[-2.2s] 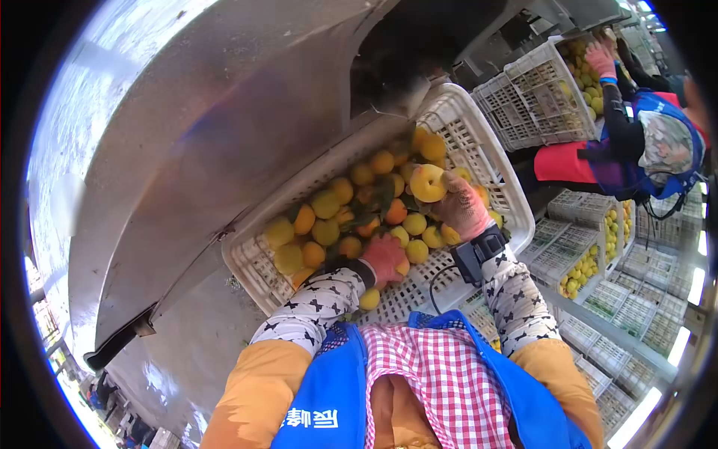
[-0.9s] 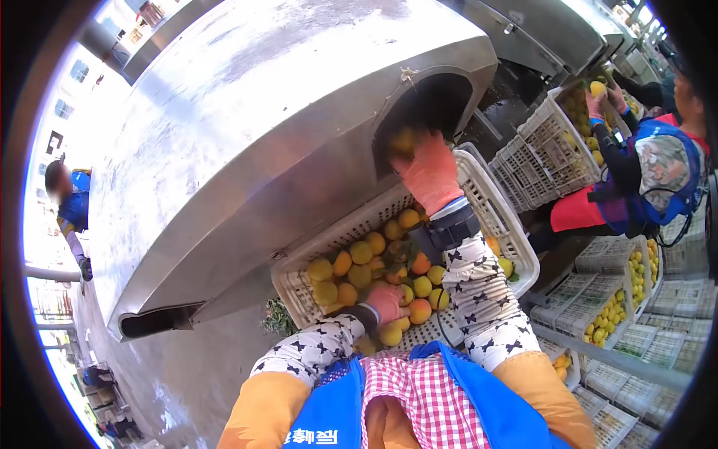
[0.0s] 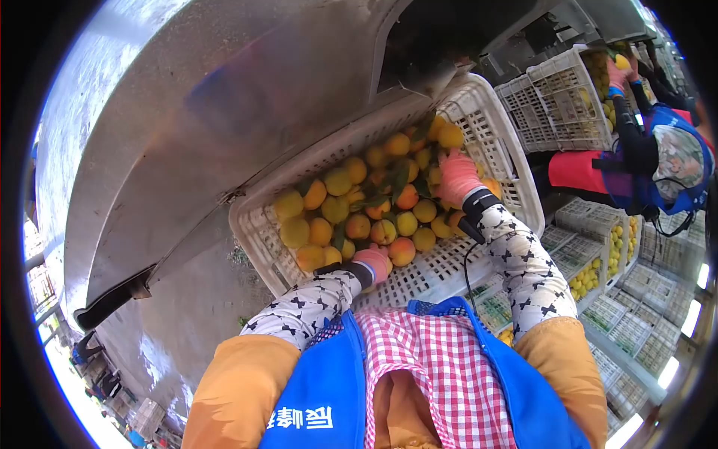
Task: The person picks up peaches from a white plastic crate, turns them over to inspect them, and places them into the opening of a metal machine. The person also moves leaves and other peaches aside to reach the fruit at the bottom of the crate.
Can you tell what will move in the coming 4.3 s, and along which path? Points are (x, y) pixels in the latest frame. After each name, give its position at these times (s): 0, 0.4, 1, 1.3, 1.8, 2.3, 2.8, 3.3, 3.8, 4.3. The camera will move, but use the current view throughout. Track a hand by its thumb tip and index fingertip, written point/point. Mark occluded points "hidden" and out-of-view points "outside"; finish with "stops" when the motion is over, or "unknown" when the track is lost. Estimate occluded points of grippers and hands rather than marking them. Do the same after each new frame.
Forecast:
yellow peach with leaves: hidden (453, 175) (446, 202) (480, 121) (431, 61) hidden hidden hidden hidden hidden
yellow-orange peach: hidden (395, 228) (403, 176) (264, 270) (216, 263) (360, 170) (435, 202) (432, 60) hidden hidden
yellow-orange peach: hidden (367, 258) (388, 251) (282, 330) (239, 314) (349, 247) (372, 256) (347, 214) (365, 181) (408, 170)
left hand: (383, 271)/(380, 253) (390, 223)/(402, 221) (338, 175)/(419, 153) (204, 283)/(294, 226) (180, 279)/(222, 237) (297, 155)/(372, 159) (432, 179)/(452, 161) (321, 162)/(355, 161) (323, 149)/(349, 135) (367, 150)/(395, 131)
right hand: (441, 183)/(443, 159) (448, 195)/(461, 137) (430, 229)/(449, 153) (460, 152)/(502, 90) (409, 81)/(458, 31) (419, 172)/(438, 70) (455, 242)/(414, 137) (406, 84)/(467, 38) (406, 117)/(441, 65) (401, 198)/(438, 127)

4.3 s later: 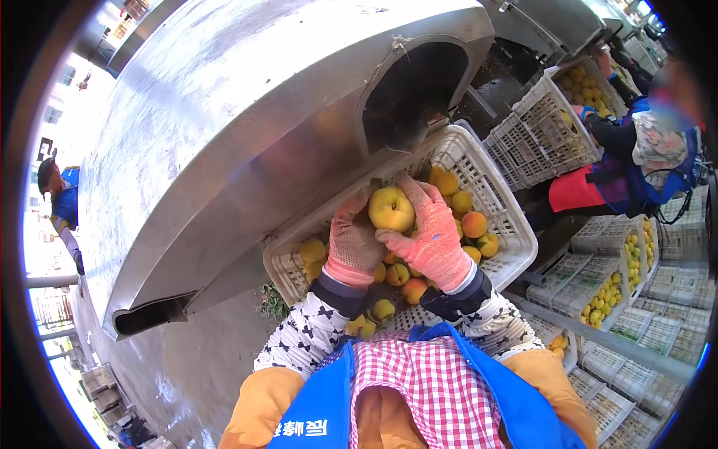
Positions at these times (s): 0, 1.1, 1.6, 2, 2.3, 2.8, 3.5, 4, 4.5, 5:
yellow peach: hidden hidden (432, 193) (425, 191) (403, 128) hidden hidden hidden hidden hidden
yellow peach: hidden hidden hidden (400, 222) (379, 200) (379, 186) hidden hidden hidden hidden
yellow peach with leaves: hidden hidden hidden hidden hidden hidden hidden hidden (422, 212) (402, 130)
red-blushed peach: hidden hidden hidden hidden hidden hidden hidden hidden (407, 243) (388, 227)
left hand: (359, 197)/(377, 182) (408, 292)/(408, 265) (437, 282)/(443, 265) (402, 200)/(412, 192) (368, 183)/(376, 170) (364, 182)/(382, 162) (407, 222)/(398, 209) (411, 204)/(414, 195) (399, 208)/(434, 208) (372, 193)/(401, 199)
right hand: (388, 230)/(409, 175) (453, 200)/(452, 180) (445, 181)/(427, 179) (426, 208)/(438, 163) (391, 140)/(419, 105) (398, 218)/(392, 168) (385, 94)/(401, 77) (448, 238)/(446, 221) (430, 239)/(431, 175) (398, 151)/(415, 102)

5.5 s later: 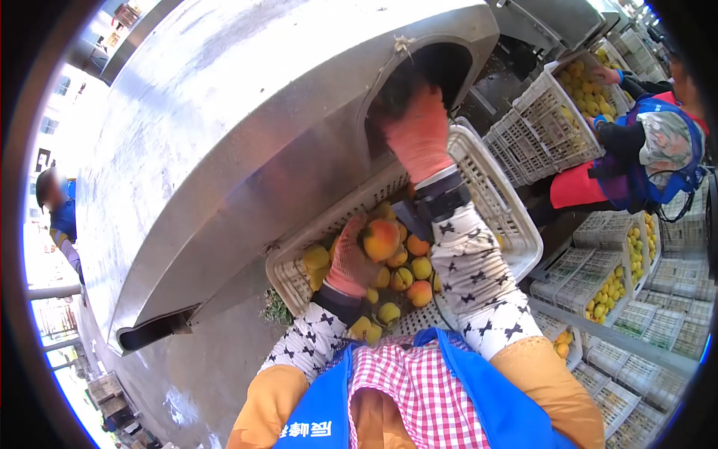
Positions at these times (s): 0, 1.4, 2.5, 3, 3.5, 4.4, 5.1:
yellow-orange peach: hidden (414, 241) (424, 146) (389, 85) hidden hidden hidden
yellow peach: hidden hidden hidden hidden (448, 199) (403, 135) hidden
red-blushed peach: hidden hidden hidden hidden (415, 289) (343, 303) (365, 312)
left hand: (366, 223)/(382, 216) (416, 240)/(408, 232) (389, 182)/(414, 167) (424, 302)/(432, 294) (411, 303)/(413, 278) (332, 289)/(343, 273) (328, 273)/(382, 267)
right hand: (379, 126)/(415, 94) (461, 192)/(464, 178) (411, 166)/(440, 111) (415, 102)/(425, 81) (458, 216)/(451, 195) (395, 150)/(409, 103) (371, 352)/(352, 278)

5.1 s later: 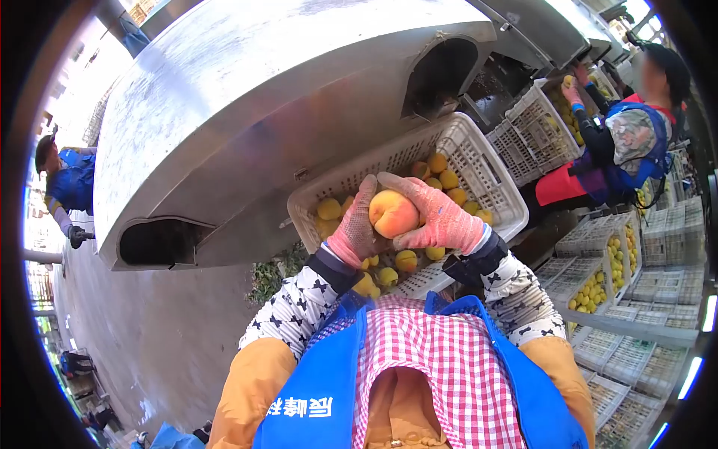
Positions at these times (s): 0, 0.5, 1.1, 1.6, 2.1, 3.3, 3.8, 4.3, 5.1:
red-blushed peach: (393, 213) (427, 98) hidden hidden hidden hidden hidden hidden hidden
yellow peach: hidden hidden hidden hidden (387, 184) (412, 89) hidden hidden hidden
yellow peach with leaves: hidden hidden hidden hidden hidden (367, 189) (406, 163) (421, 101) hidden
yellow peach: hidden hidden hidden hidden hidden (371, 227) (393, 211) (383, 195) (418, 150)
left hand: (367, 176)/(406, 185) (312, 232)/(294, 233) (350, 215)/(330, 199) (349, 220)/(322, 211) (348, 217)/(319, 209) (360, 195)/(370, 193) (376, 156)/(408, 164) (368, 180)/(382, 178) (406, 152)/(407, 134)
right hand: (397, 246)/(389, 177) (418, 112)/(442, 77) (391, 193)/(392, 186) (356, 200)/(362, 189) (399, 189)/(384, 176) (409, 105)/(421, 82) (418, 179)/(399, 144) (414, 110)/(435, 84) (420, 174)/(424, 128)

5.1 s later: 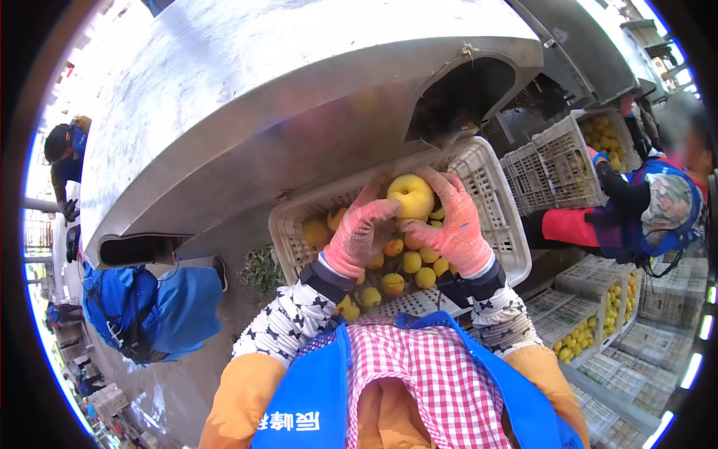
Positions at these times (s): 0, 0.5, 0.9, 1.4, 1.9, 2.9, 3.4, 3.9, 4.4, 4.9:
yellow peach: (411, 198) (430, 105) hidden hidden hidden hidden hidden hidden hidden hidden
yellow peach: hidden hidden hidden (368, 235) (444, 132) hidden hidden hidden hidden hidden
yellow peach: hidden hidden hidden hidden hidden hidden (411, 219) (475, 192) (443, 187) (431, 116)
red-blushed peach: hidden hidden hidden hidden hidden hidden hidden (369, 232) (395, 177) (374, 213)
yellow-orange peach: hidden hidden hidden hidden hidden hidden hidden (351, 259) (388, 234) (369, 262)
yellow peach: hidden hidden hidden hidden hidden hidden hidden hidden (412, 204) (395, 231)
left hand: (391, 203)/(403, 171) (361, 242)/(357, 238) (336, 243)/(331, 238) (349, 219)/(331, 218) (363, 266)/(351, 238) (364, 276)/(355, 243) (369, 269)/(356, 243) (374, 229)/(368, 226) (367, 164)/(413, 170) (346, 203)/(388, 215)
right hand: (408, 226)/(423, 170) (419, 119)/(448, 99) (398, 213)/(400, 203) (368, 249)/(376, 222) (436, 151)/(459, 106) (394, 234)/(393, 221) (408, 220)/(403, 213) (504, 197)/(469, 175) (433, 213)/(463, 154) (418, 126)/(446, 109)

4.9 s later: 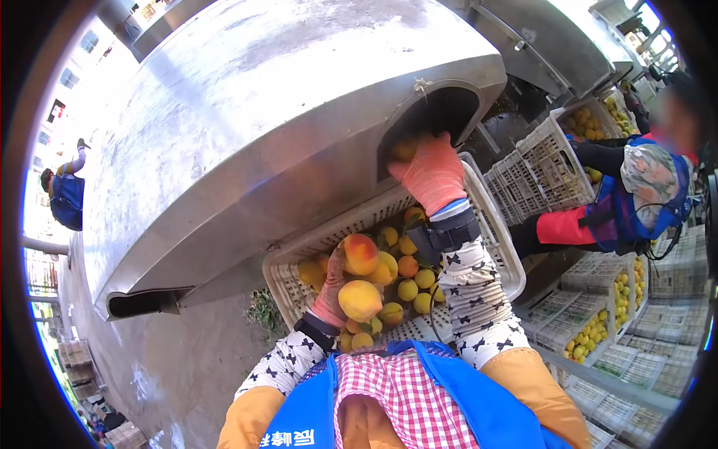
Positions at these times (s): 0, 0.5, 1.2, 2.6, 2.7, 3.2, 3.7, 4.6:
red-blushed peach: (359, 254) (373, 247) (405, 149) hidden hidden hidden hidden hidden
yellow-orange peach: (360, 301) (363, 300) (355, 293) (375, 278) (373, 279) (370, 242) (389, 225) (405, 156)
yellow peach: (381, 268) (384, 269) (376, 253) (409, 157) (409, 156) hidden hidden hidden
left hand: (331, 249)/(375, 253) (343, 234)/(389, 243) (353, 251)/(365, 236) (360, 234)/(392, 241) (355, 241)/(381, 242) (342, 221)/(367, 218) (362, 217)/(384, 207) (369, 193)/(391, 192)
right hand: (393, 162)/(419, 139) (390, 258)/(382, 209) (390, 156)/(419, 122) (400, 172)/(428, 132) (398, 167)/(424, 132) (392, 237)/(400, 187) (390, 255)/(399, 200) (395, 172)/(416, 133)

